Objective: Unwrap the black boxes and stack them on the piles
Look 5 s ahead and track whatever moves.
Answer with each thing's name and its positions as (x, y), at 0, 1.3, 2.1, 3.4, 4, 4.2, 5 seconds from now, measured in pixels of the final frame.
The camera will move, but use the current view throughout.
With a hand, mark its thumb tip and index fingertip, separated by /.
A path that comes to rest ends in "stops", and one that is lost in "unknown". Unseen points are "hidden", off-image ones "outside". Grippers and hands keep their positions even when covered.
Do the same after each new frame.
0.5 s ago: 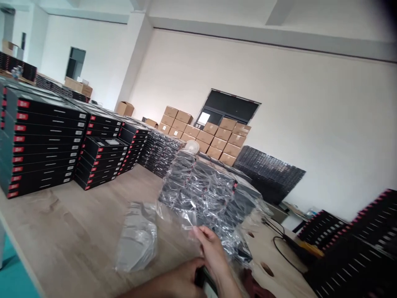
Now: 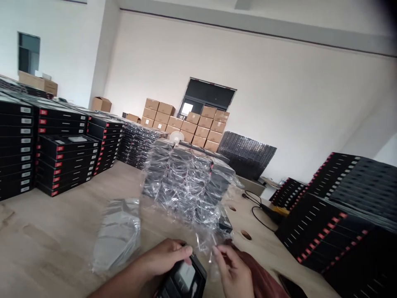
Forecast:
black product box: (184, 280) (176, 278) (177, 275) (174, 281) (172, 273) (172, 272) (175, 264)
clear plastic bag: (210, 243) (199, 240) (199, 241) (198, 241) (196, 242) (196, 242) (191, 235)
left hand: (191, 246)/(192, 264) (187, 254)/(183, 259) (184, 253)/(183, 254) (180, 266)/(180, 248) (177, 250)/(182, 241) (176, 246)/(181, 237) (176, 237)/(182, 230)
right hand: (215, 250)/(215, 250) (189, 258)/(190, 259) (203, 253)/(201, 251) (195, 249)/(190, 252) (205, 254)/(203, 257) (205, 252)/(205, 264) (201, 249)/(200, 253)

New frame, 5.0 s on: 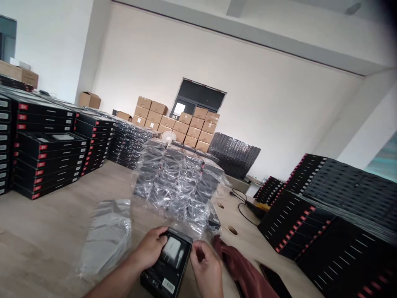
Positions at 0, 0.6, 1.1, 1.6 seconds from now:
black product box: (167, 262) (180, 253) (181, 254) (191, 252)
clear plastic bag: (183, 233) (185, 238) (184, 245) (191, 255)
left hand: (168, 236)/(174, 229) (171, 249)/(171, 238) (169, 261)/(169, 248) (169, 276)/(174, 258)
right hand: (192, 246)/(192, 250) (190, 257)/(189, 242) (185, 268)/(183, 245) (207, 242)/(203, 233)

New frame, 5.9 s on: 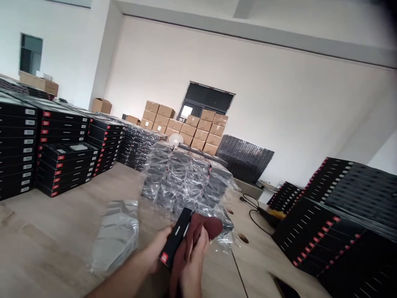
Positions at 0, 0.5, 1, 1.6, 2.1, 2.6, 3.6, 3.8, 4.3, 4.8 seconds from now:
black product box: hidden hidden (176, 242) hidden hidden (182, 281) (172, 270) (172, 273) (172, 268) (175, 273)
maroon cloth: hidden (189, 227) (207, 259) (251, 271) stops
clear plastic bag: hidden hidden (115, 234) (113, 230) (149, 203) (222, 246) (192, 241) (191, 239) (194, 237) (194, 241)

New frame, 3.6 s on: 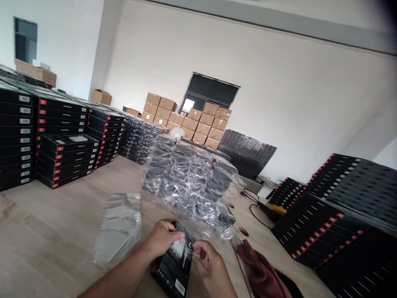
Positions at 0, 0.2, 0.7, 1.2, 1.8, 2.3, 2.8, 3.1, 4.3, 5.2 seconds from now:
black product box: (175, 263) (175, 267) (176, 262) (178, 267) (178, 270) (178, 278) (178, 276) (176, 268) (177, 257) (188, 245)
clear plastic bag: (196, 236) (195, 235) (198, 232) (198, 236) (216, 236) (207, 239) (200, 237) (199, 233) (194, 228) (193, 231)
left hand: (184, 233)/(179, 241) (185, 235)/(180, 244) (183, 233)/(180, 239) (184, 245)/(185, 243) (176, 252)/(186, 233) (184, 268)/(185, 242) (183, 260)/(183, 240) (180, 249)/(186, 231) (175, 231)/(182, 223) (172, 262)/(176, 244)
right hand: (193, 256)/(191, 249) (187, 249)/(186, 252) (203, 249)/(201, 242) (198, 245)/(194, 239) (223, 242)/(221, 241) (207, 241)/(204, 253) (203, 241)/(201, 255) (201, 244)/(196, 239) (202, 241)/(203, 246) (191, 264)/(191, 243)

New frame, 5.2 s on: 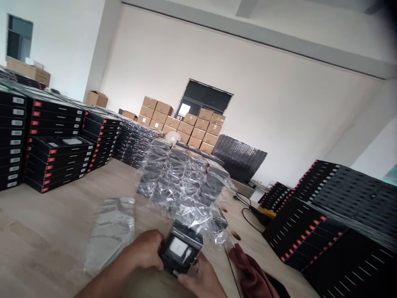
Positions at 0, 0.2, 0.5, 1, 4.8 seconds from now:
black product box: (181, 249) (179, 250) (181, 249) (207, 249) (217, 216)
black product box: (63, 144) (63, 144) (63, 144) (63, 144) (177, 257)
clear plastic bag: (185, 235) (183, 239) (181, 248) (198, 263) (216, 221)
left hand: (164, 268)/(169, 249) (172, 244)/(173, 235) (162, 266)/(166, 252) (169, 286)/(175, 260) (184, 246)/(187, 242)
right hand: (183, 268)/(184, 248) (189, 255)/(188, 241) (178, 274)/(179, 247) (223, 241)/(218, 239) unknown

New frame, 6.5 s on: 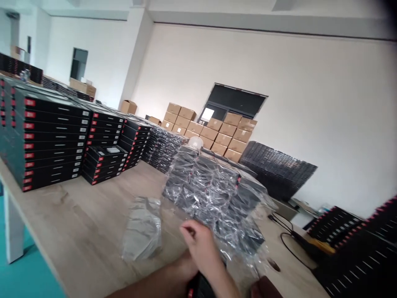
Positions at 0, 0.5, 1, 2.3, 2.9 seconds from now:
black product box: (206, 258) (212, 262) (212, 292) (192, 283) (187, 280)
clear plastic bag: (143, 228) (144, 224) hidden (216, 255) (209, 248)
right hand: (184, 226)/(181, 229) (164, 214)/(162, 222) unknown

